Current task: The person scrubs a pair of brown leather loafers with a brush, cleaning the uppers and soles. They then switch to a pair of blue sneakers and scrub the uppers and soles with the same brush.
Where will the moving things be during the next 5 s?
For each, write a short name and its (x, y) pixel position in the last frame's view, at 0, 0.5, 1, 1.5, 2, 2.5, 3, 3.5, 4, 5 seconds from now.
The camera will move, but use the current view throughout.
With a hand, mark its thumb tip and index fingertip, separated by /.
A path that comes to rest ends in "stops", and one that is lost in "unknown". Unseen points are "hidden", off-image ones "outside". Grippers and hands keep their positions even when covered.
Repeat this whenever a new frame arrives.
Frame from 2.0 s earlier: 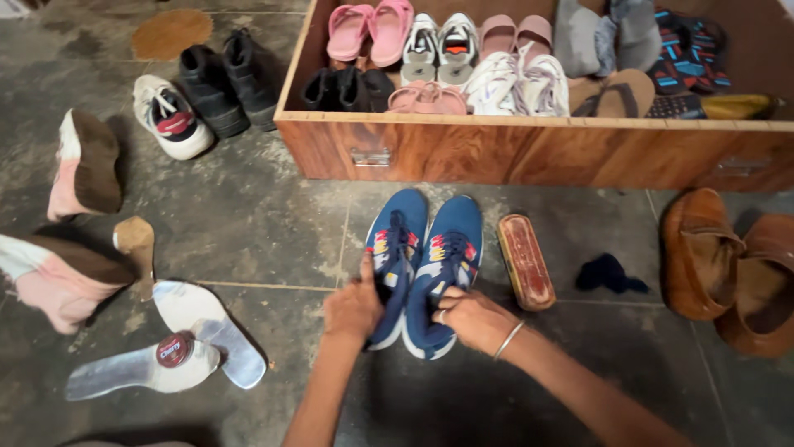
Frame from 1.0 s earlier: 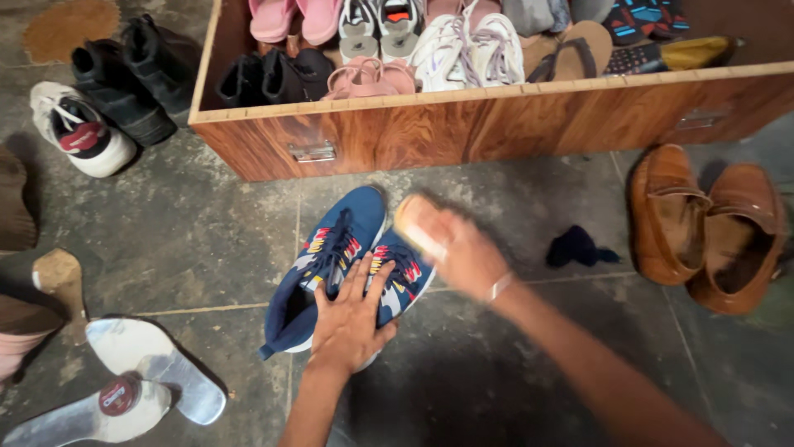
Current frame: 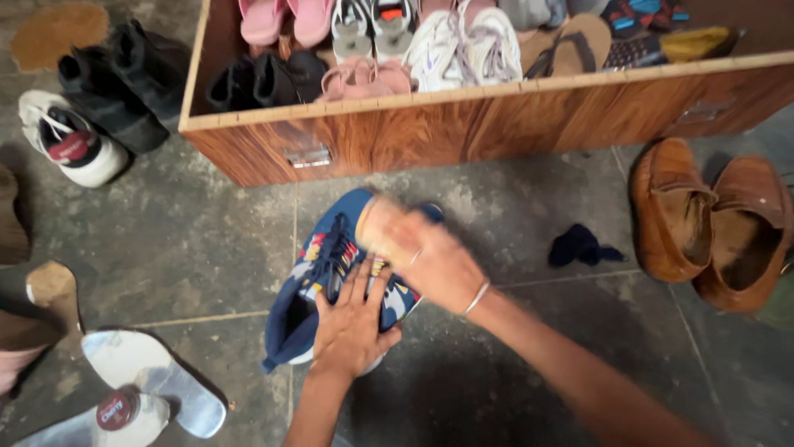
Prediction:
wooden shoe brush: (399, 240) (436, 203) (421, 217) (449, 215) (412, 294) (446, 193) (418, 230) (404, 290) (463, 222) (411, 238)
blue sneaker with white sole: (391, 286) (395, 280) (391, 289) (392, 279) (376, 305) (377, 294) (373, 302) (372, 300) (377, 292) (371, 300)
left hand: (398, 333)/(387, 266) (399, 331)/(387, 266) (399, 332)/(386, 265) (404, 316)/(365, 253) (368, 292)/(349, 275) (369, 285)/(348, 263) (370, 287)/(350, 268) (358, 278)/(346, 269) (359, 275)/(343, 269) (355, 279)/(340, 273)
right hand: (411, 242)/(403, 199) (407, 234)/(407, 189) (416, 236)/(413, 195) (431, 223)/(446, 179) (412, 317)/(395, 265) (422, 206)/(439, 157) (409, 249)/(417, 197) (402, 300)/(399, 254) (443, 238)/(466, 188) (397, 261)/(401, 205)

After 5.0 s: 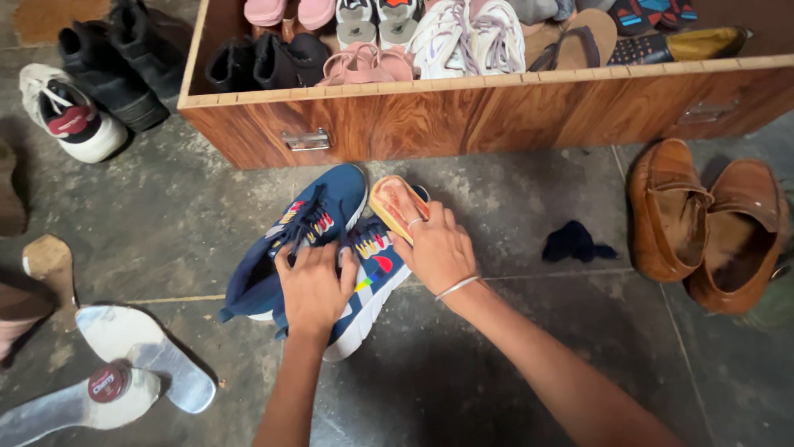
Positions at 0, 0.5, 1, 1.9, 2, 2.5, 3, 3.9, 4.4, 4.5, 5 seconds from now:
wooden shoe brush: (408, 216) (429, 234) (365, 236) (377, 370) (373, 345) (337, 258) (374, 355) (341, 316) (389, 290) (407, 250) (425, 216)
blue sneaker with white sole: (366, 276) (360, 282) (354, 262) (339, 263) (338, 257) (343, 256) (338, 261) (337, 255) (355, 246) (356, 231) (373, 281)
left hand: (351, 254)/(337, 248) (369, 295)/(345, 299) (324, 268)/(330, 272) (291, 259)/(331, 255) (296, 259)/(329, 259) (308, 275)/(323, 261) (296, 272)/(325, 265) (288, 279)/(321, 275) (358, 265)/(349, 257) (362, 270)/(358, 254) (374, 349)/(379, 317)
right hand: (393, 239)/(400, 183) (410, 249)/(423, 193) (359, 264)/(365, 205) (381, 379)/(340, 371) (373, 353)/(346, 336) (328, 274)/(285, 254) (365, 376)/(317, 372) (334, 332)/(286, 305) (399, 322)/(380, 264) (410, 284)/(409, 216) (412, 243)/(411, 188)

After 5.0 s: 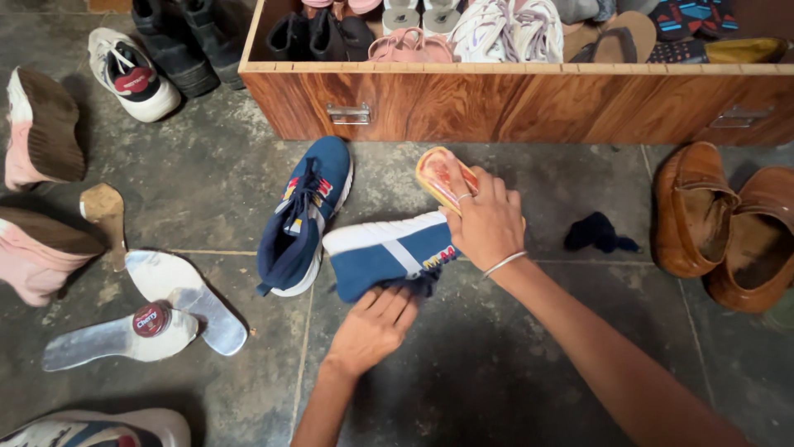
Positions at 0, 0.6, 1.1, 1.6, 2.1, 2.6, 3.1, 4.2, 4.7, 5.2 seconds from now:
wooden shoe brush: (462, 190) (444, 200) (526, 146) (460, 183) (449, 192) (428, 229) (426, 187) (486, 176) (492, 180) (493, 181)
blue sneaker with white sole: (403, 252) (431, 256) (431, 245) (426, 247) (428, 245) (429, 238) (423, 240) (408, 226) (413, 235) (418, 251)
left hand: (399, 316)/(406, 286) (429, 301)/(393, 247) (417, 295)/(387, 253) (419, 292)/(387, 250) (419, 286)/(387, 244) (413, 284)/(386, 247) (419, 281)/(388, 241) (390, 258)/(365, 199) (363, 236)/(370, 267) (427, 280)/(412, 301)
right hand: (446, 216)/(451, 162) (433, 219)/(426, 172) (500, 160)/(526, 133) (443, 207)/(449, 170) (446, 207)/(453, 192) (430, 246)/(425, 210) (417, 214)/(422, 161) (464, 192)/(498, 136) (468, 197)/(504, 141) (470, 197)/(505, 141)

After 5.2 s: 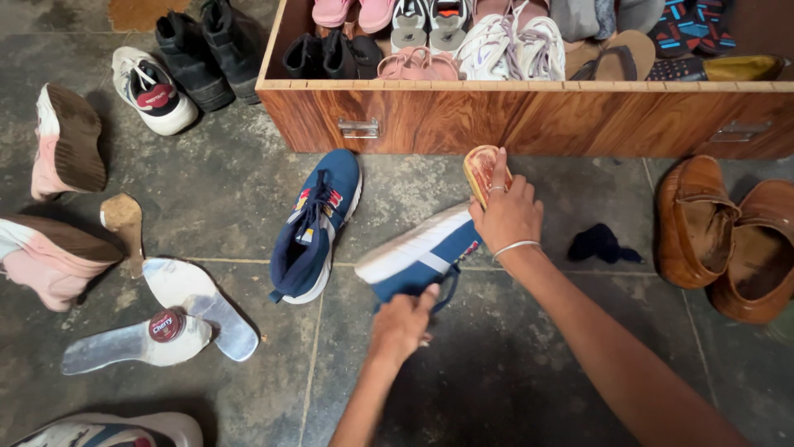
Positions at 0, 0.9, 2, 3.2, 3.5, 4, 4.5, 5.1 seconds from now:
wooden shoe brush: (494, 189) (483, 226) (436, 214) (487, 188) (400, 238) (410, 232) (478, 193) (463, 194)
blue sneaker with white sole: (422, 257) (392, 225) (397, 253) (398, 243) (397, 246) (407, 247) (411, 248) (409, 241)
left hand: (431, 285)/(416, 306) (366, 208)/(359, 205) (383, 223)/(385, 215) (408, 280)/(385, 220) (408, 288)/(384, 231) (413, 288)/(395, 237) (415, 288)/(401, 227) (416, 279)/(397, 216)
right hand: (472, 205)/(505, 151) (461, 220)/(480, 181) (420, 228)/(449, 171) (464, 194)/(488, 152) (397, 261)/(390, 217) (414, 248)/(399, 211) (455, 215)/(467, 168) (440, 206)/(457, 160)

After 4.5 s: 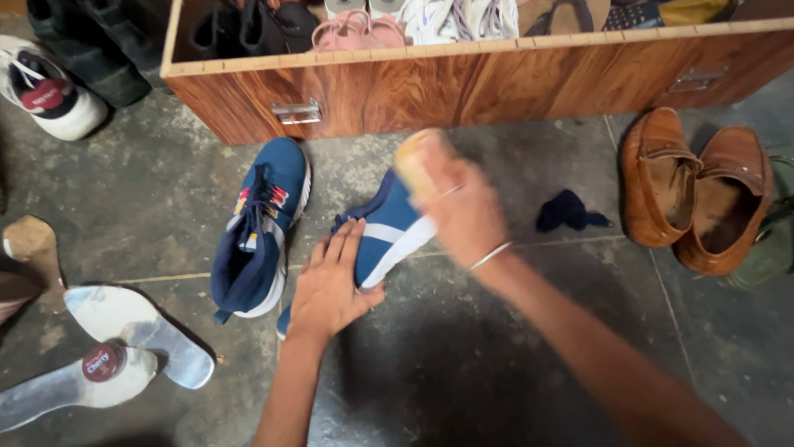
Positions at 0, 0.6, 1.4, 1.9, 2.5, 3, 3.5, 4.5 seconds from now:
wooden shoe brush: (437, 180) (421, 181) (443, 187) (465, 180) (468, 188) (482, 187) (407, 221) (465, 170)
blue sneaker with white sole: (370, 246) (367, 238) (391, 246) (393, 242) (392, 253) (402, 249) (373, 244) (382, 242)
left hand: (379, 288)/(356, 224) (379, 278)/(351, 212) (403, 283)/(370, 212) (399, 286)/(363, 224) (402, 298)/(369, 232) (407, 282)/(347, 220) (364, 282)/(350, 215) (372, 282)/(350, 214)
right hand: (414, 206)/(422, 153) (397, 197)/(411, 144) (430, 202)/(445, 145) (439, 187)/(470, 120) (444, 197)/(477, 127) (461, 200)/(492, 125) (400, 239)/(399, 193) (441, 179)/(460, 130)

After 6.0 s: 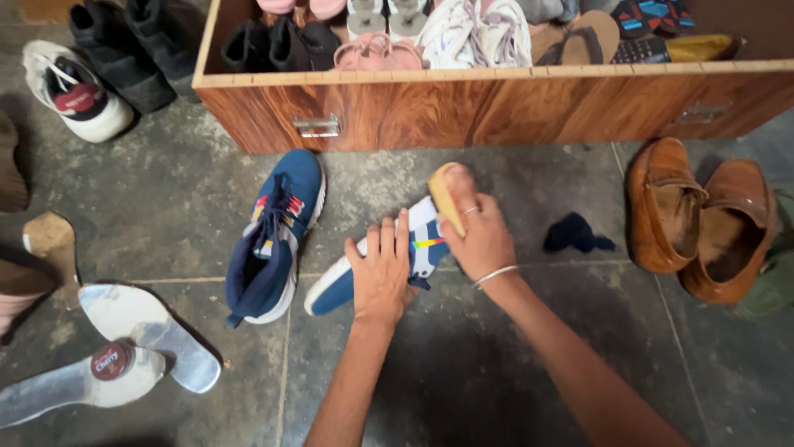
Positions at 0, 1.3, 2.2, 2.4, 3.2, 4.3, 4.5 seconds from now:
wooden shoe brush: (458, 209) (376, 154) (393, 178) (343, 181) (461, 214) (464, 206) (470, 220)
blue sneaker with white sole: (387, 258) (352, 212) (308, 228) (355, 251) (399, 232) (400, 246) (394, 252)
left hand: (413, 290)/(400, 213) (360, 209)/(319, 148) (267, 190)/(247, 159) (296, 211)/(293, 185) (370, 265)/(349, 249) (380, 285)/(376, 259) (383, 295)/(380, 265)
right hand: (440, 224)/(452, 178) (381, 201)/(369, 109) (364, 168)/(386, 85) (345, 214)/(351, 131) (439, 227)/(457, 174) (456, 217)/(467, 176) (449, 236)/(462, 193)

